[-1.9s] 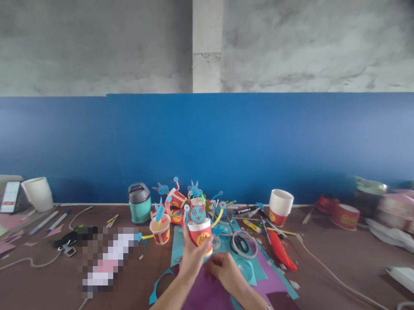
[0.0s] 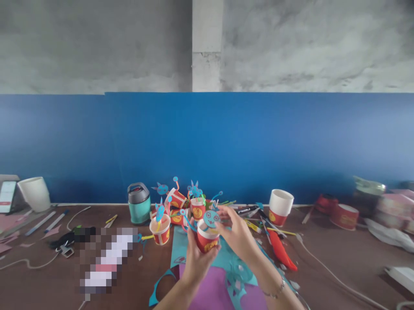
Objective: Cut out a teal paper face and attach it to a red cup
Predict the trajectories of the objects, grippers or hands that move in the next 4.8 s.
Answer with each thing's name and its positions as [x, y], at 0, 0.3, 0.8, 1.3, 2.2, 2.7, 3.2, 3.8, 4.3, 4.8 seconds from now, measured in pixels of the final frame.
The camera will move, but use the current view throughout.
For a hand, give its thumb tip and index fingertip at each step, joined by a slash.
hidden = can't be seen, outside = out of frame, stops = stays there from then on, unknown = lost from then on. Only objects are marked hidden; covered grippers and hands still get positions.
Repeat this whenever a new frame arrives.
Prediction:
red cup puppet with teal face and straw arms: [208, 238] [199, 234] [202, 237] [198, 235] [201, 235] [203, 235] [207, 234] [216, 234] [210, 235] [213, 254]
left hand: [216, 242]/[197, 219] [209, 233]/[191, 221] [214, 239]/[190, 215] [211, 236]/[191, 218] [211, 240]/[202, 228] [198, 228]/[193, 218] [188, 225]/[190, 219] [197, 225]/[196, 226] [195, 223]/[195, 216] [194, 219]/[192, 216]
right hand: [218, 222]/[215, 209] [214, 237]/[219, 251] [211, 223]/[209, 216] [221, 233]/[214, 220] [211, 227]/[209, 228] [205, 229]/[197, 228] [209, 228]/[203, 230] [223, 212]/[218, 214] [222, 210]/[217, 210] [219, 210]/[217, 224]

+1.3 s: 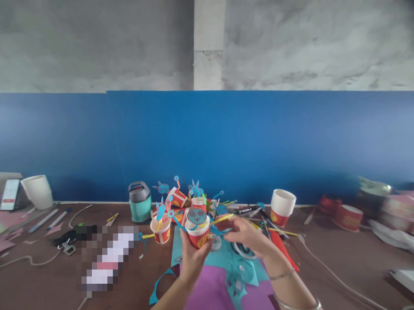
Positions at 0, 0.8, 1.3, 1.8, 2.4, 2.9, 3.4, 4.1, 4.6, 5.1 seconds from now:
red cup puppet with teal face and straw arms: [199, 234] [202, 235] [203, 234] [207, 233] [217, 234] [211, 234] [213, 254] [211, 258] [214, 257] [213, 261]
left hand: [211, 235]/[192, 217] [211, 240]/[203, 227] [198, 227]/[193, 217] [188, 224]/[190, 218] [198, 224]/[197, 225] [196, 222]/[196, 216] [195, 219]/[192, 215] [196, 219]/[197, 219] [202, 221]/[202, 222] [203, 220]/[203, 223]
right hand: [222, 233]/[214, 220] [211, 226]/[209, 228] [206, 228]/[197, 227] [209, 228]/[204, 229] [223, 212]/[218, 213] [223, 209]/[218, 209] [220, 210]/[217, 224] [219, 220]/[217, 226] [220, 217]/[219, 224] [218, 220]/[217, 226]

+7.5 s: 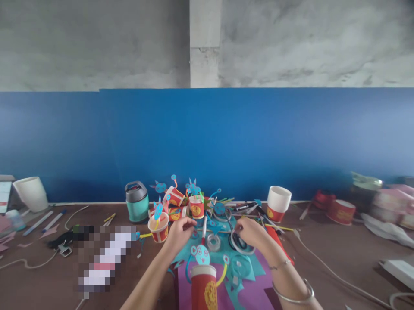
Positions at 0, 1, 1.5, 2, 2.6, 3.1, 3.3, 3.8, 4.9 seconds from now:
small teal paper ear: [195, 225] [198, 223] [198, 223] [201, 221] [211, 218] [210, 218] [210, 218] [206, 220] [198, 217]
left hand: [193, 230]/[197, 226] [199, 223]/[201, 221] [198, 224]/[200, 223] [202, 226]/[204, 224] [209, 234]/[214, 220] [208, 234]/[212, 218] [209, 234]/[214, 222] [209, 227]/[208, 229] [198, 215]/[201, 218]
right hand: [243, 230]/[236, 232] [245, 227]/[238, 229] [255, 232]/[252, 238] [229, 227]/[227, 230] [217, 222]/[210, 221] [216, 225]/[208, 220] [217, 224]/[210, 223] [214, 227]/[206, 230] [227, 237]/[221, 238]

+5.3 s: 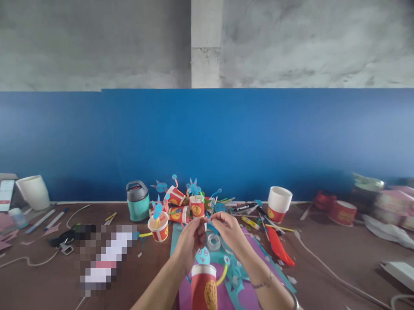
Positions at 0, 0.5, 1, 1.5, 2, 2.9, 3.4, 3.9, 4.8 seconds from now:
left hand: [202, 217]/[207, 221] [199, 216]/[204, 216] [202, 217]/[207, 212] [203, 218]/[210, 215] [204, 219]/[210, 217] [206, 218]/[209, 217] [203, 217]/[204, 223] [201, 218]/[203, 222] [204, 218]/[207, 221]
right hand: [214, 219]/[210, 222] [213, 222]/[209, 224] [204, 228]/[201, 232] [207, 228]/[203, 234] [208, 228]/[205, 233] [207, 225]/[206, 233] [212, 217]/[208, 224] [209, 221]/[208, 230] [211, 223]/[211, 232]

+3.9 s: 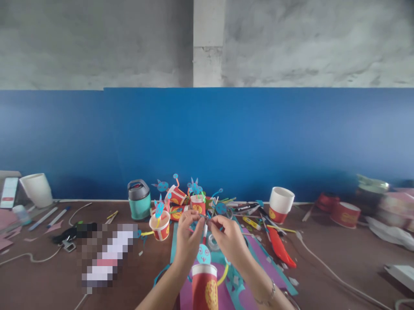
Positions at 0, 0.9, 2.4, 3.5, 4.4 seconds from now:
red cup puppet with teal face and straw arms: [205, 288] [205, 288] [212, 289] stops
small teal paper ear: [206, 219] [207, 219] [212, 233] stops
left hand: [202, 218]/[204, 222] [205, 218]/[207, 220] [206, 250]/[208, 228] [206, 251]/[207, 227] [207, 252]/[206, 230]
right hand: [210, 221]/[209, 230] [212, 223]/[212, 232] [216, 232]/[213, 230] [214, 234]/[211, 233] [215, 227]/[210, 225]

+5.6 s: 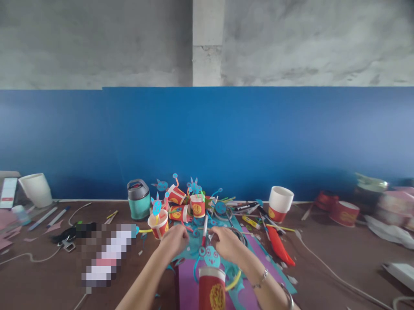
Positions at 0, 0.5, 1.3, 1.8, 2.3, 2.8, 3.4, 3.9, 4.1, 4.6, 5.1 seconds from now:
small teal paper ear: hidden hidden [209, 219] [209, 222] [208, 219] [196, 214] [204, 217] [212, 218] [208, 218] stops
left hand: [185, 242]/[185, 246] [176, 263]/[179, 262] [207, 231]/[208, 213] [207, 230]/[212, 224] [205, 225]/[208, 227] [200, 215]/[200, 222] [200, 212]/[206, 219] [198, 216]/[200, 218] [205, 223]/[203, 225] [208, 223]/[207, 224] [208, 224]/[208, 219]
right hand: [216, 240]/[207, 235] [239, 246]/[233, 249] [214, 226]/[214, 229] [214, 225]/[215, 231] [211, 226]/[210, 233] [216, 222]/[212, 229] [211, 215]/[208, 221] [215, 216]/[214, 221] [210, 220]/[209, 224] [214, 222]/[213, 215] [211, 219]/[211, 223]

